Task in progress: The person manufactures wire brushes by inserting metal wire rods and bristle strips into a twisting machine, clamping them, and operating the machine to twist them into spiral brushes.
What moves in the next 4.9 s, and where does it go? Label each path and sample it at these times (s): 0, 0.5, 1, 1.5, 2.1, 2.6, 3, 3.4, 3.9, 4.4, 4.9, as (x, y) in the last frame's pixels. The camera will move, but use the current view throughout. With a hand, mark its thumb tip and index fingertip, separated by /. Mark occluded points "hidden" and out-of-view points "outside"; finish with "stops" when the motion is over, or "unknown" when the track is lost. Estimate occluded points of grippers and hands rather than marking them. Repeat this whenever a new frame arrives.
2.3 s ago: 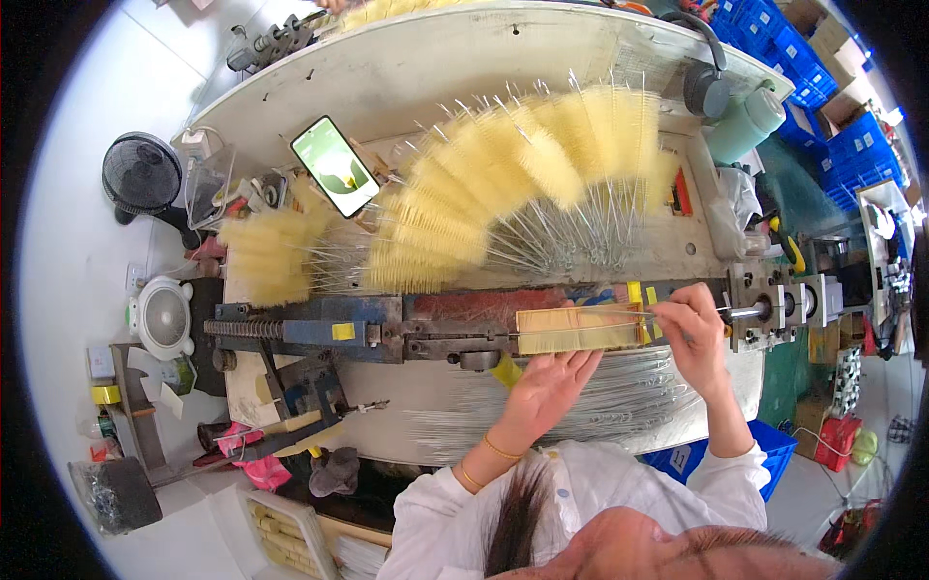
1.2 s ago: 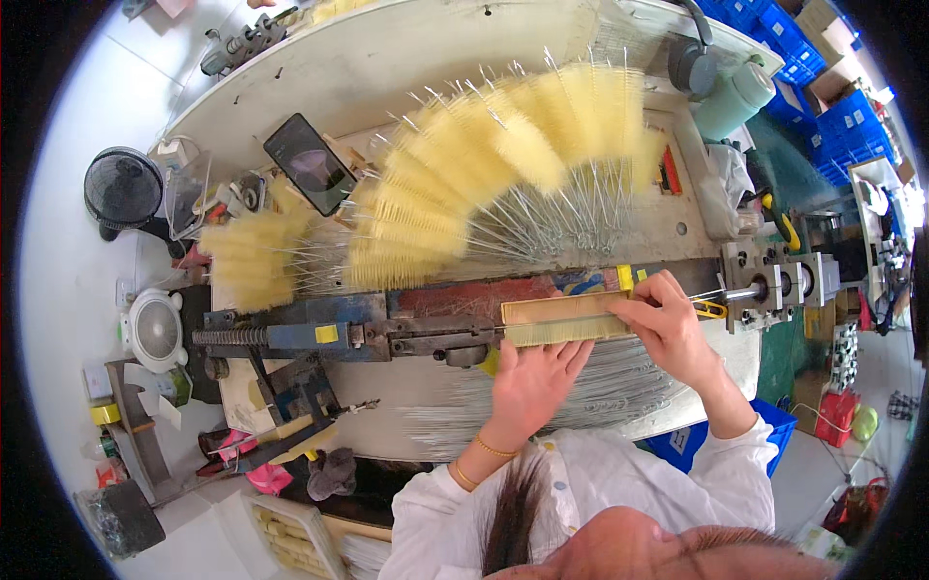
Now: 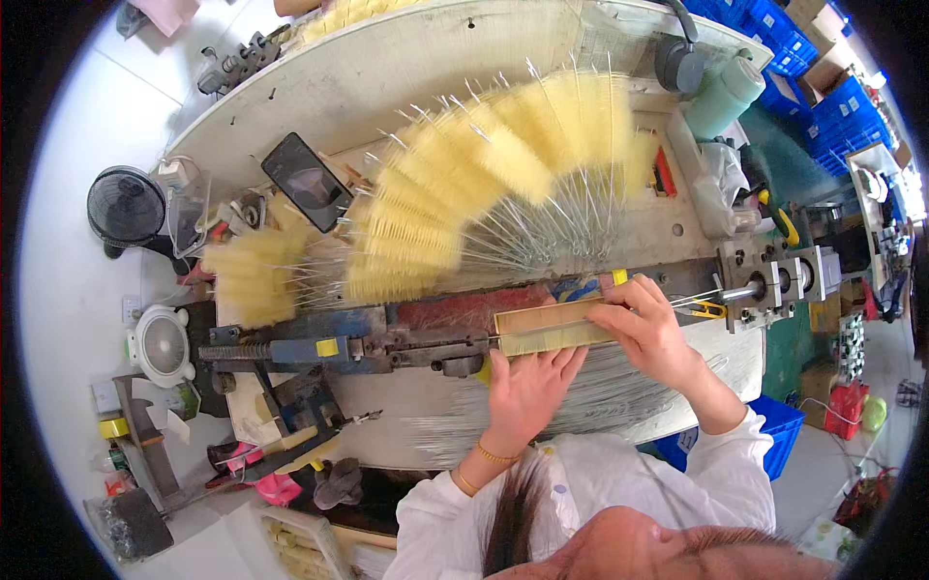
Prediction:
flat metal spreading blade: (578, 323) (624, 336) (646, 347) (605, 384) (443, 420) (521, 234) (568, 115) (600, 280) (635, 293) (666, 304) (694, 315)
yellow-handled clamp lever: (486, 370) (486, 370) (486, 370) (486, 370) (475, 376) (482, 388) stops
red and yellow bristle tray: (556, 326) (556, 326) (563, 329) (588, 319) stops
yellow-bristled wire brush: (555, 332) (560, 332) (569, 333) (607, 319) (607, 319) (653, 155) (564, 104) (573, 117) stops
left hand: (486, 347)/(548, 306) (485, 344)/(543, 305) (519, 324)/(526, 292) (535, 401)/(536, 396) (523, 413)/(529, 391) (576, 394)/(584, 377) (539, 177)/(560, 127) (538, 219)/(547, 168) (572, 399)/(583, 373) (564, 395)/(557, 384) (602, 390)/(609, 363)
right hand: (615, 327)/(600, 308) (645, 363)/(641, 347) (642, 389)/(631, 336) (614, 378)/(607, 361) (490, 424)/(462, 400) (635, 230)/(635, 198) (580, 134)/(587, 101) (601, 283)/(592, 256) (637, 373)/(636, 364) (658, 380)/(657, 370) (716, 327)/(720, 334)

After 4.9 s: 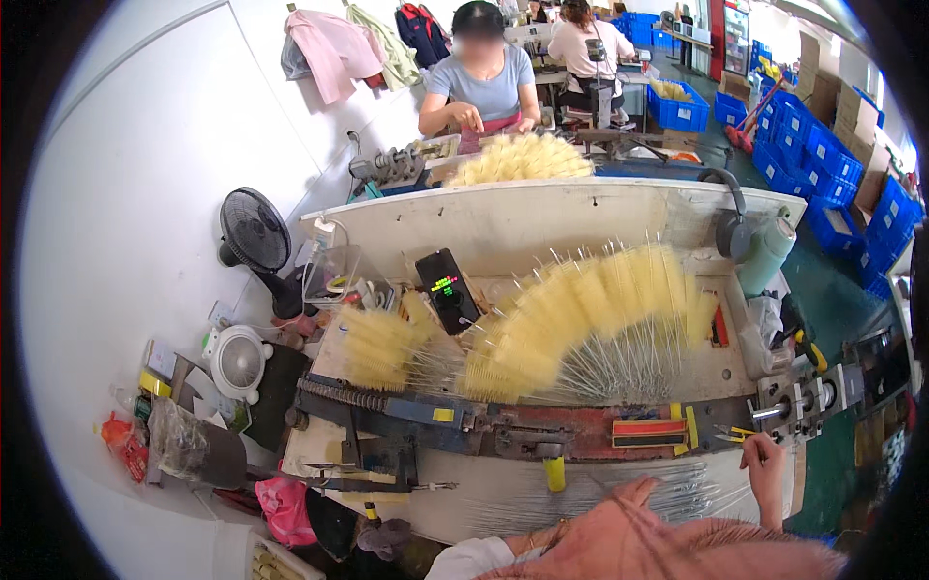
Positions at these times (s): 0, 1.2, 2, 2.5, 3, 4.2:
flat metal spreading blade: (733, 439) hidden (595, 432) (631, 474) (643, 418) (690, 414)
yellow-handled clamp lever: (555, 474) (555, 474) (506, 470) (565, 470) stops
red and yellow bristle tray: (649, 434) (649, 434) (649, 434) (649, 434) (645, 430) (666, 419)
folded metal wire rod: (711, 500) (672, 470) (669, 434) (660, 428) stops
left hand: (646, 507)/(656, 484) (623, 498)/(620, 495) (529, 446)/(541, 447) (549, 499)/(539, 477) (353, 520)/(325, 502) (434, 490)/(444, 500)
right hand: (751, 448)/(754, 453) (699, 440)/(706, 434) (592, 435)/(588, 436) (625, 454)/(615, 436) (670, 431)/(665, 411) (707, 431)/(707, 414)

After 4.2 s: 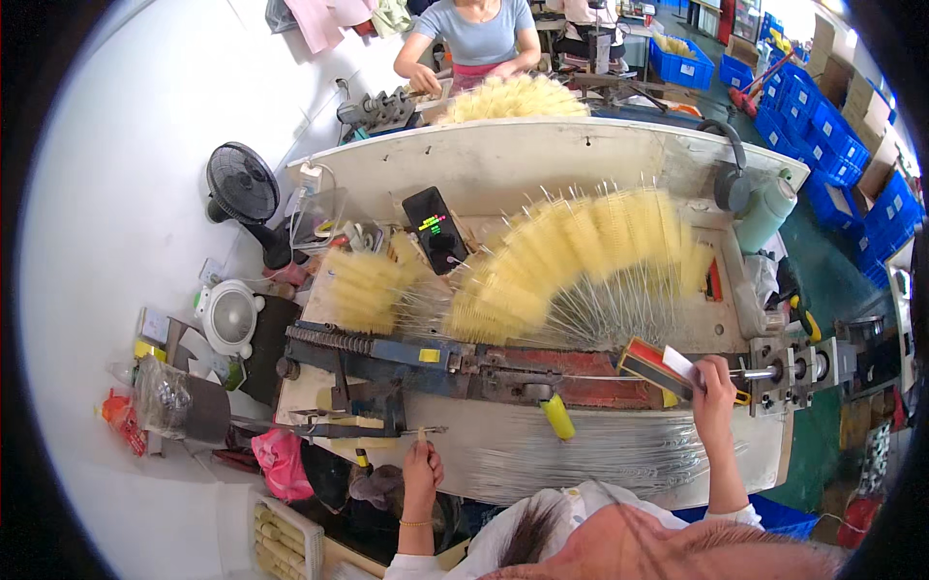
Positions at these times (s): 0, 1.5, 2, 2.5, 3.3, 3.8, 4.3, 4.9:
flat metal spreading blade: (682, 365) (634, 393) (600, 371) (604, 388) (624, 384) (621, 378) (658, 380) (610, 380)
red and yellow bristle tray: (658, 368) (612, 387) stops
bunch of yellow bristles: (421, 436) (589, 385) (591, 391) (591, 383) (614, 388) (608, 386) stops
left hand: (423, 435)/(434, 445) (598, 416)/(616, 385) (605, 419)/(614, 380) (592, 423)/(613, 383) (601, 417)/(616, 378) (605, 409)/(614, 372) (607, 419)/(614, 378) (614, 418)/(613, 371)
right hand: (698, 385)/(699, 368) (648, 392)/(657, 377) (637, 361)/(628, 344) (640, 400)/(642, 386) (660, 388)/(655, 374) (660, 387)/(652, 372) (695, 387)/(687, 371) (650, 385)/(641, 370)

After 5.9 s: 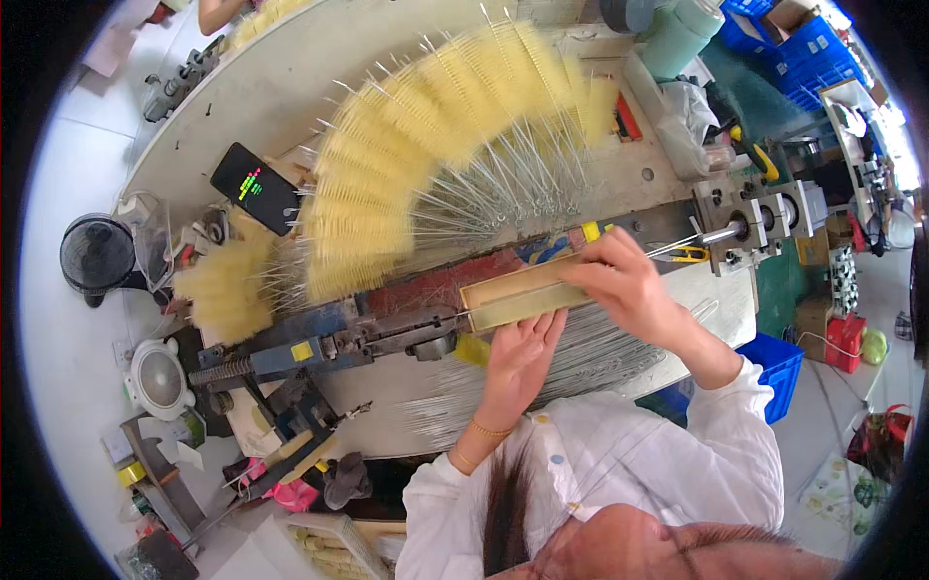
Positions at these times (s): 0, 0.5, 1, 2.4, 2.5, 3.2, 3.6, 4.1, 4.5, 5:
flat metal spreading blade: (540, 286) (552, 283) (588, 311) hidden hidden (591, 153) (599, 351) (672, 262) (631, 247) (545, 317)
yellow-handled clamp lever: (472, 349) (472, 349) (472, 349) (454, 376) (430, 381) (475, 358) stops
folded metal wire rod: (584, 274) (584, 274) (584, 274) (584, 274) (584, 274) (574, 128) (557, 106) stops
bunch of yellow bristles: (525, 297) (532, 297) (533, 297) (554, 282) (554, 282) (552, 74) (539, 66) stops
folded metal wire rod: hidden hidden hidden hidden hidden hidden hidden (633, 312) (621, 301) (584, 280)
left hand: (540, 344)/(525, 277) (530, 345)/(525, 280) (526, 341)/(524, 279) (489, 388)/(479, 366) (512, 380)/(504, 355) (569, 364)/(564, 353) (577, 351)/(571, 344) (588, 346)/(585, 322) (574, 347)/(574, 339) (497, 359)/(499, 340)
right hand: (588, 285)/(570, 271) (606, 279)/(590, 265) (626, 321)/(612, 301) (506, 417)/(472, 376) (487, 430)/(446, 393) (617, 181)/(615, 155) (627, 353)/(618, 336) (670, 286)/(666, 273) (668, 228)/(670, 234) (551, 306)/(539, 298)

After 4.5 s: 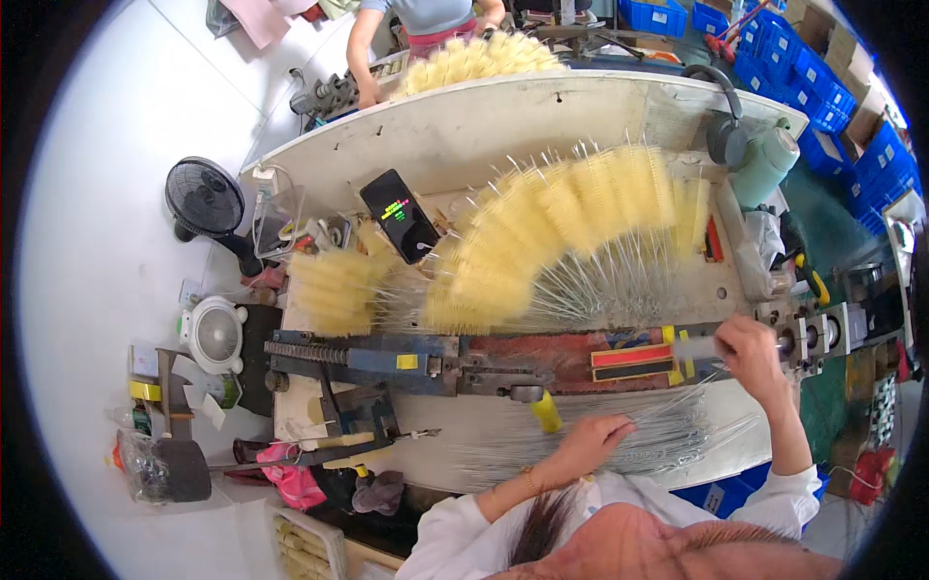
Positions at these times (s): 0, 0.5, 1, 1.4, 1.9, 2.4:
flat metal spreading blade: (697, 349) (618, 389) (578, 384) (615, 449) hidden hidden
yellow-handled clamp lever: (546, 412) (546, 412) (572, 424) (556, 406) stops
folded metal wire rod: (678, 397) (655, 369) (663, 368) (659, 356) stops
left hand: (631, 426)/(632, 421) (573, 413)/(577, 399) (597, 410)/(593, 401) (529, 449)/(511, 413) (558, 467)/(566, 451) (558, 436)/(568, 415)
right hand: (730, 337)/(731, 342) (625, 382)/(618, 372) (593, 382)/(575, 369) (636, 424)/(623, 406) (621, 430)/(615, 426) (619, 411)/(615, 415)

